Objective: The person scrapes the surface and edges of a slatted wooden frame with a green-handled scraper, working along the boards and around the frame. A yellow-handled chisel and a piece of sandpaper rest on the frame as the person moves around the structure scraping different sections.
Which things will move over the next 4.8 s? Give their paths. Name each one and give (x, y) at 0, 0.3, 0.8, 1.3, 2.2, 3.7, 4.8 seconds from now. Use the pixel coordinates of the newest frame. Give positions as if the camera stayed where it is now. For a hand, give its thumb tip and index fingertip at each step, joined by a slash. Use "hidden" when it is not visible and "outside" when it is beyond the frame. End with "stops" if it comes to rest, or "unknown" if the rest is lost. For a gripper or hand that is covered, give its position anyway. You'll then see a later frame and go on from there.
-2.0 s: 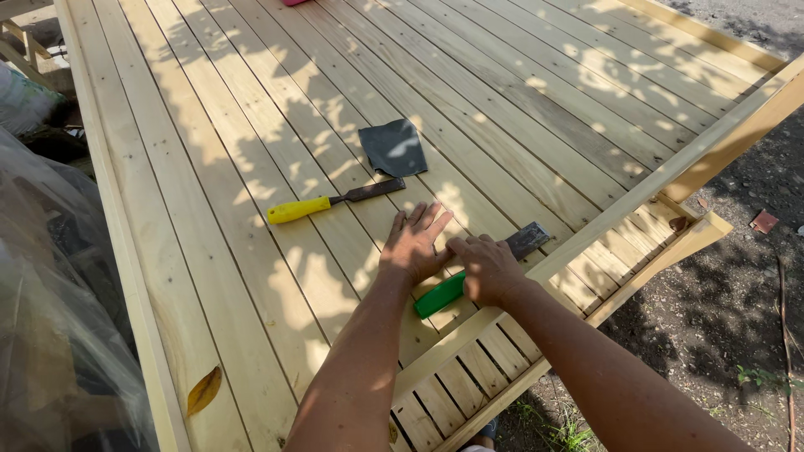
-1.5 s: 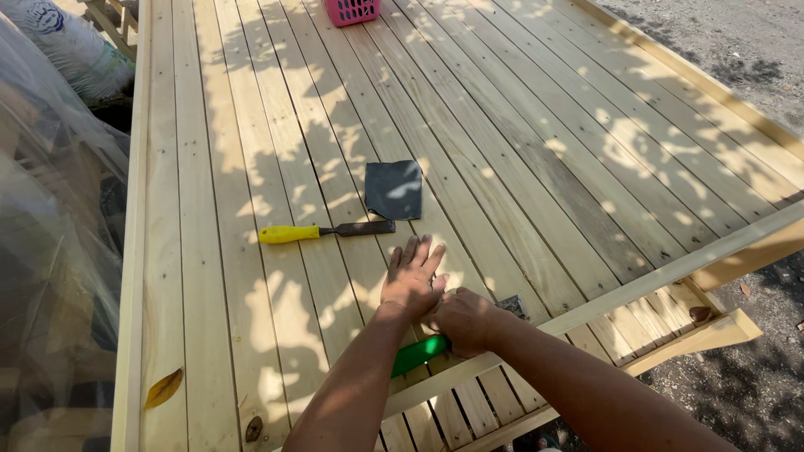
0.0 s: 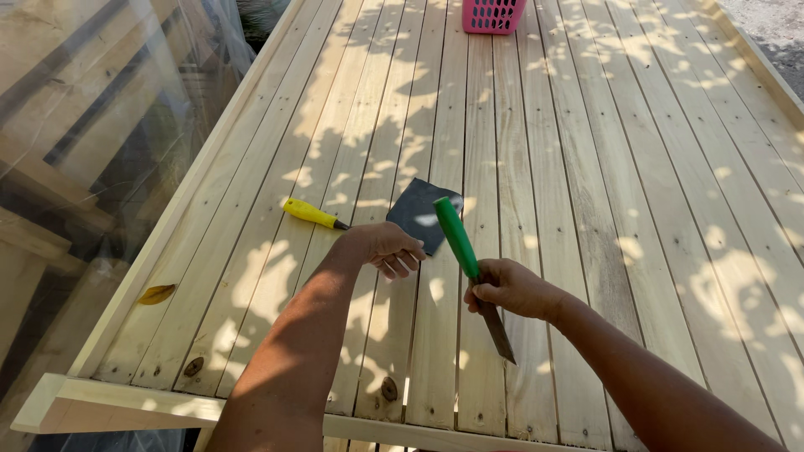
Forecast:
green-handled metal scraper: (476, 280) (547, 220) (524, 211) (508, 207) (510, 214) (506, 218) (501, 213)
left hand: (428, 246)/(426, 260) (477, 266)/(481, 250) stops
right hand: (475, 287)/(474, 291) (540, 222)/(538, 227) (515, 220)/(524, 205) (501, 217)/(512, 198) (503, 232)/(521, 205) (499, 237)/(520, 205) (496, 232)/(514, 198)

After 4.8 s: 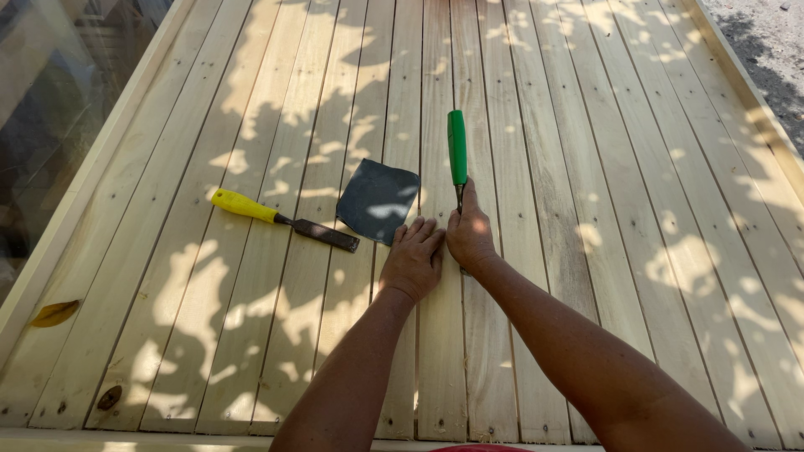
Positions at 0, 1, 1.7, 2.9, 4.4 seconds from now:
green-handled metal scraper: (460, 192) (474, 221) (480, 199) (483, 208) (482, 226)
left hand: (439, 248)/(441, 228) (435, 251)/(438, 229) (434, 253)/(438, 230) (433, 251)/(437, 229) (442, 267)/(450, 247)
right hand: (455, 212)/(473, 176) (467, 237)/(489, 206) (471, 217)/(490, 189) (471, 225)/(492, 196) (470, 245)/(488, 219)

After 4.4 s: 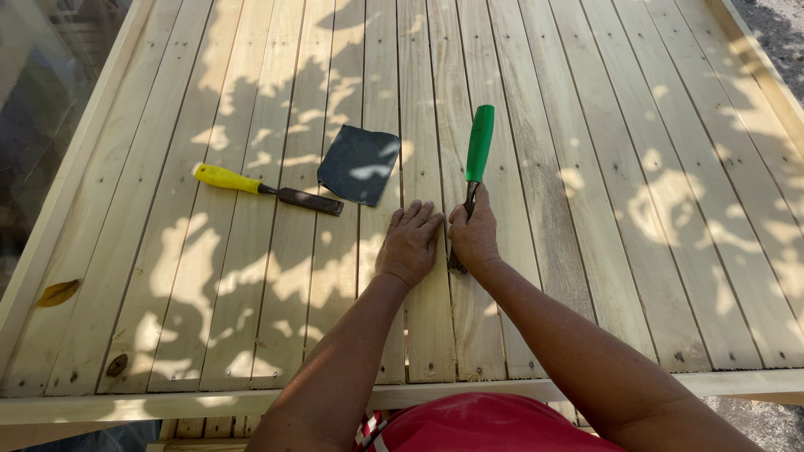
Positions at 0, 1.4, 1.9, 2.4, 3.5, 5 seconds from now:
green-handled metal scraper: (471, 188) (474, 208) (477, 219) (468, 230) (469, 232) (452, 238)
left hand: (434, 232)/(441, 213) (451, 260)/(458, 233) (451, 269)/(461, 244) (439, 263)/(451, 253) (484, 219)/(457, 176) (465, 214)/(462, 174)
right hand: (461, 209)/(476, 181) (463, 230)/(481, 202) (466, 239)/(483, 211) (459, 251)/(471, 224) (443, 254)/(469, 221) (451, 262)/(461, 261)

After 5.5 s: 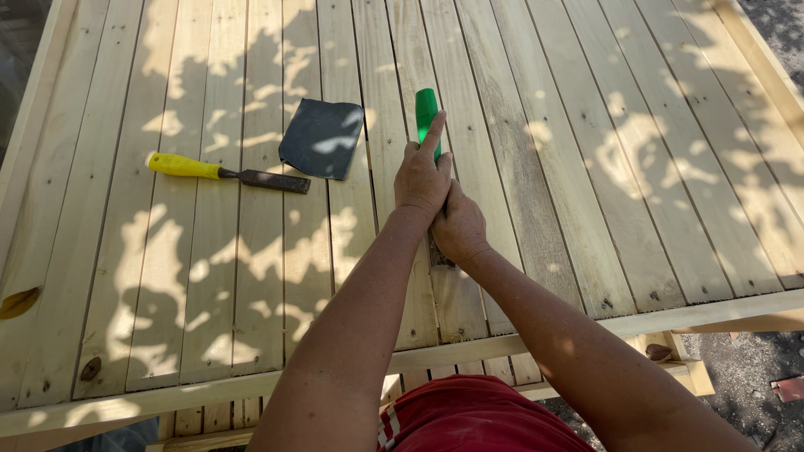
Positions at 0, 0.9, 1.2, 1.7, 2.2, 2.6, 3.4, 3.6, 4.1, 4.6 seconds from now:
green-handled metal scraper: (435, 175) (429, 168) (429, 170) (430, 176) (435, 181) (437, 183) (434, 189) (435, 191) stops
left hand: (447, 157)/(441, 114) (441, 148)/(439, 113) (441, 153)/(440, 119) (441, 157)/(441, 126) (447, 163)/(449, 135) (448, 168)/(451, 139) (444, 171)/(417, 119) (445, 173)/(418, 120) (449, 174)/(423, 121) (453, 176)/(429, 121)
right hand: (431, 199)/(441, 194) (420, 198)/(436, 186) (419, 201)/(438, 190) (421, 208)/(442, 195) (423, 217)/(447, 197) (426, 221)/(447, 203) (431, 211)/(444, 210) (431, 213)/(445, 211) (433, 217)/(447, 213) (433, 218)/(451, 205)

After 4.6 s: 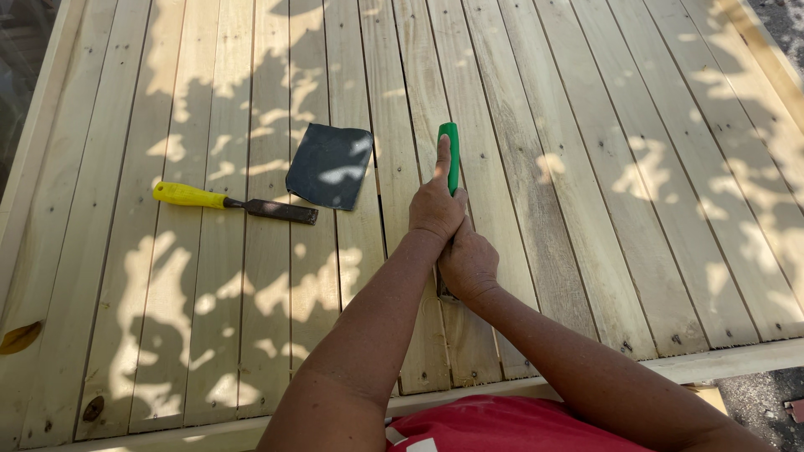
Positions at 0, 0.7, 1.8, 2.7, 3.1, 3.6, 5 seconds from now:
green-handled metal scraper: (448, 208) (446, 206) (432, 203) (437, 212) (441, 212) (448, 214) (453, 198)
left hand: (462, 192)/(438, 137) (460, 185)/(433, 132) (443, 180)/(403, 132) (444, 196)/(411, 142) (450, 199)/(422, 144) (461, 199)/(437, 143) (471, 180)/(453, 127)
right hand: (441, 236)/(459, 222) (441, 235)/(458, 213) (435, 225)/(440, 219) (438, 233)/(447, 231) (439, 240)/(451, 234) (440, 242)/(456, 237) (442, 227)/(461, 207)

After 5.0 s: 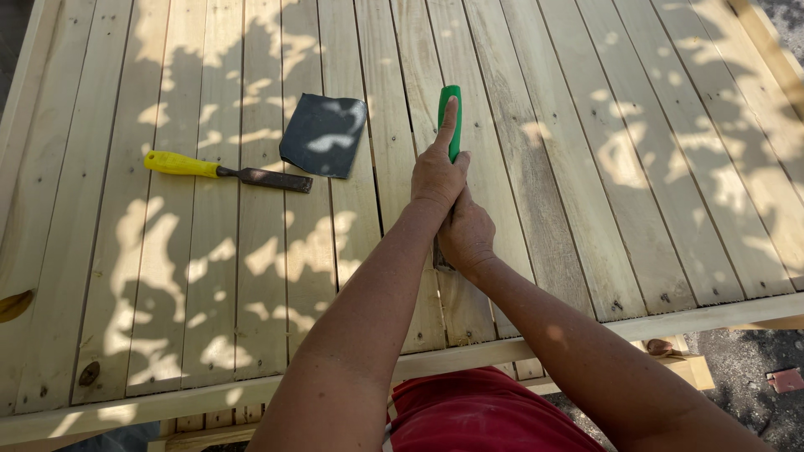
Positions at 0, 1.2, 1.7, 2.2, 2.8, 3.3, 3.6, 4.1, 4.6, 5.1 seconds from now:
green-handled metal scraper: (447, 176) (486, 196) (479, 196) (457, 197) (451, 188) (445, 200) (444, 197) (445, 202) (457, 206) (455, 203)
left hand: (465, 158)/(447, 103) (502, 185)/(505, 113) (496, 185)/(489, 116) (471, 181)/(452, 118) (465, 173)/(438, 113) (457, 180)/(428, 124) (459, 177)/(428, 124) (459, 184)/(428, 132) (471, 191)/(445, 133) (471, 188)/(443, 131)
right hand: (437, 204)/(455, 185) (459, 219)/(476, 210) (459, 226)/(472, 217) (448, 227)/(461, 211) (445, 220)/(454, 209) (444, 229)/(454, 225) (444, 229)/(452, 223) (444, 237)/(454, 226) (450, 241)/(465, 220) (449, 240)/(464, 217)

